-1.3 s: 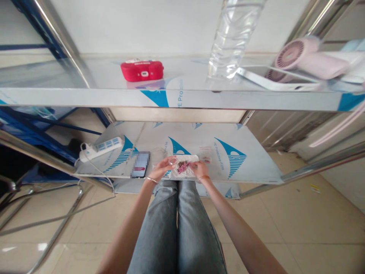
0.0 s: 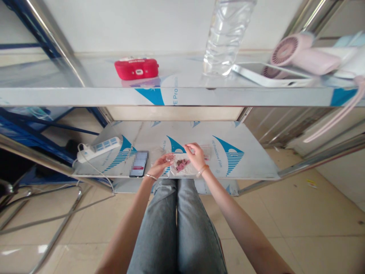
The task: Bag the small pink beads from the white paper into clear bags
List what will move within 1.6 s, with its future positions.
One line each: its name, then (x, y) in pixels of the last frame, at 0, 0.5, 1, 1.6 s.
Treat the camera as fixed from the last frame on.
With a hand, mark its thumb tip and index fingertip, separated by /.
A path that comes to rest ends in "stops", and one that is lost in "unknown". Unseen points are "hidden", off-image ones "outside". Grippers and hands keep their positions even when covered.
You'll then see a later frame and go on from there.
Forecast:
right hand: (184, 148)/(183, 149) (187, 166)/(187, 165) unknown

